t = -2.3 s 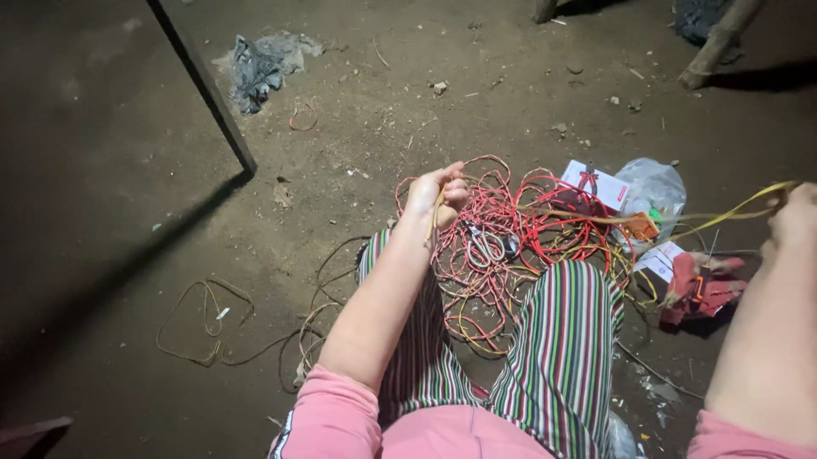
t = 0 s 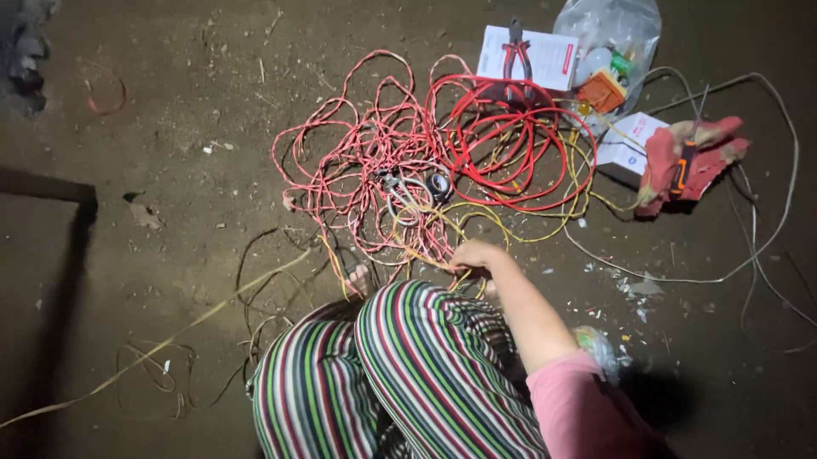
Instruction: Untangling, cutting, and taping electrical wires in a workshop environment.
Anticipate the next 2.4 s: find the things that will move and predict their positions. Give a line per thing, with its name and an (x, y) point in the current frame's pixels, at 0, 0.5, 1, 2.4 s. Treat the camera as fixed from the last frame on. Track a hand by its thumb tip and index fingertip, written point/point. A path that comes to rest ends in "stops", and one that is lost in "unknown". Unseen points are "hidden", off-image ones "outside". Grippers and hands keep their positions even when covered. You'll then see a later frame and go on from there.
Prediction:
long yellow electrical wire: (440, 264) (551, 226) (357, 150) (478, 215)
right hand: (451, 268)/(456, 269) (581, 183)/(571, 195) outside (497, 235)/(507, 237)

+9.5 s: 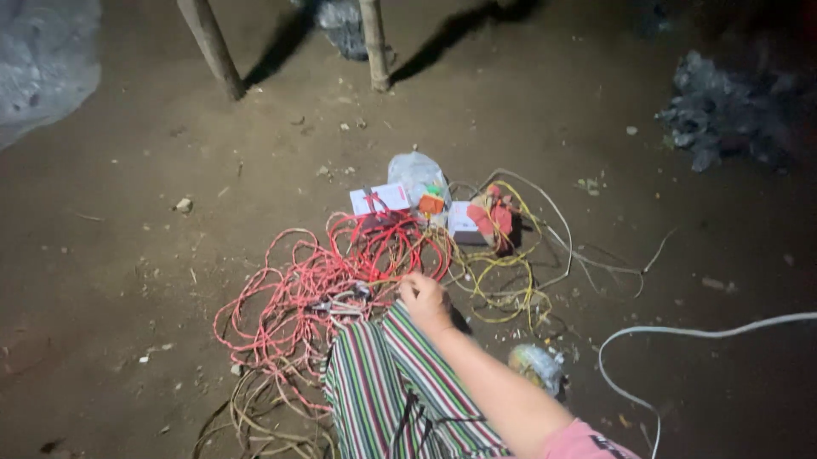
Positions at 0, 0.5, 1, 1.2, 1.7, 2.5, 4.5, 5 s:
long yellow electrical wire: (396, 282) (409, 302) (375, 318) (368, 322) (359, 320) (329, 343) outside outside
large grey-handled scissors: (340, 303) (340, 303) (340, 303) (340, 303) (340, 303) (340, 303) hidden (316, 301)
right hand: (405, 287)/(404, 287) (415, 310)/(410, 303) (381, 317)/(380, 313) (377, 320)/(375, 319) (372, 310)/(370, 314) (351, 314)/(349, 314) unknown

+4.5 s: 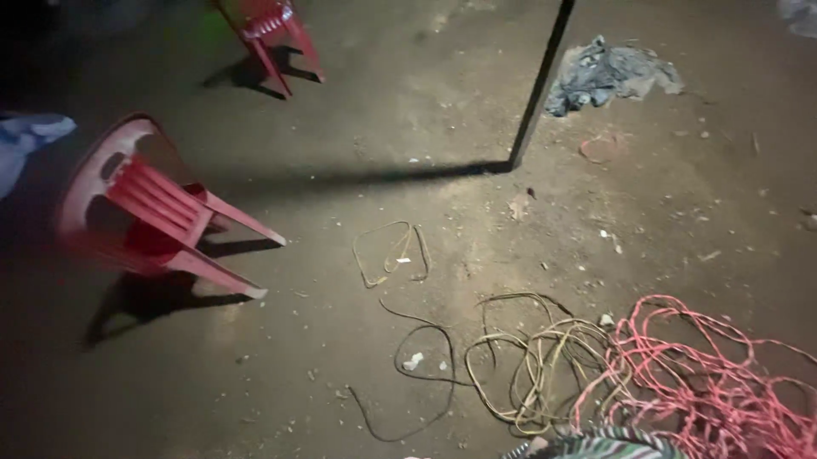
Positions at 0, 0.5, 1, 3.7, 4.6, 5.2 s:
long yellow electrical wire: (543, 370) (537, 385) (517, 388) hidden outside outside
left hand: (60, 148)/(47, 145) (155, 403)/(188, 380) outside unknown

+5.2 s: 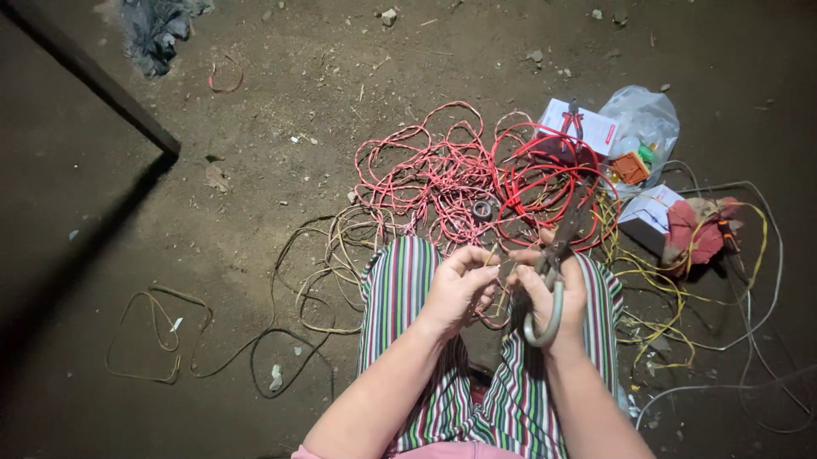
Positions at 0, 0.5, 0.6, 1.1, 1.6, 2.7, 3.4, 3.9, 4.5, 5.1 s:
long yellow electrical wire: (500, 264) (506, 264) (505, 265) (492, 258) (475, 257) stops
large grey-handled scissors: (553, 270) (559, 254) (560, 254) (557, 289) (524, 296) stops
left hand: (495, 272)/(495, 263) (502, 270)/(497, 263) (499, 266)/(496, 262) (482, 262)/(481, 251) (475, 261)/(480, 250) (483, 262)/(483, 247) (483, 260)/(479, 260) (475, 260)/(479, 248) (486, 265)/(485, 255) (487, 266)/(481, 259)
right hand: (521, 270)/(542, 233) (520, 261)/(541, 231) (527, 260)/(547, 229) (533, 283)/(565, 240) (510, 323)/(531, 272) (509, 316)/(531, 271) (512, 314)/(535, 270) (509, 318)/(531, 272) (512, 312)/(535, 268) (514, 314)/(537, 268)

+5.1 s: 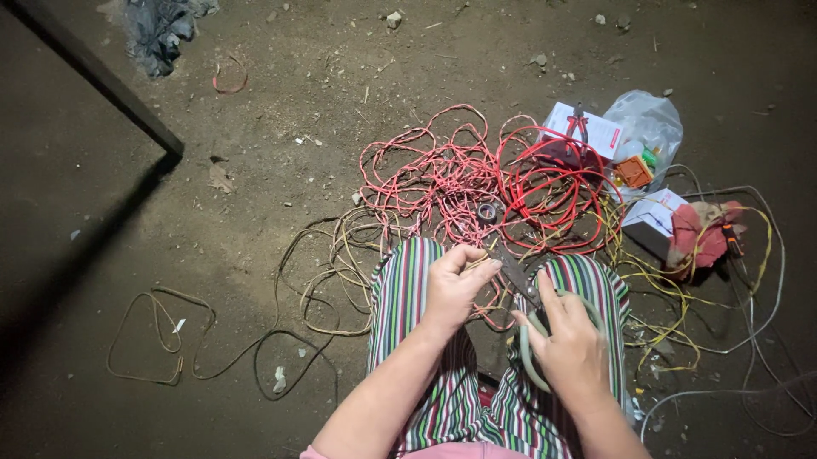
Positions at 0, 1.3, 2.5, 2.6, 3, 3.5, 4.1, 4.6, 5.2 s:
long yellow electrical wire: (485, 259) (487, 260) (483, 259) (484, 257) (510, 267) (505, 271) (511, 273) (495, 255) (496, 253)
large grey-handled scissors: (531, 300) (531, 292) (527, 295) (527, 292) (568, 263) (542, 274) (549, 273) (547, 295) (540, 299)
left hand: (493, 269)/(487, 262) (493, 264)/(491, 257) (493, 264)/(487, 262) (494, 264)/(489, 266) (503, 276)/(505, 278) (506, 282)/(506, 282) (487, 252)/(495, 258) (489, 260)/(502, 251) (490, 262)/(500, 250)
right hand: (519, 317)/(542, 272) (518, 313)/(540, 265) (515, 311)/(535, 264) (516, 311)/(537, 263) (530, 280)/(550, 236) (515, 277)/(526, 241) (519, 283)/(531, 253) (528, 326)/(555, 274) (522, 326)/(552, 274)

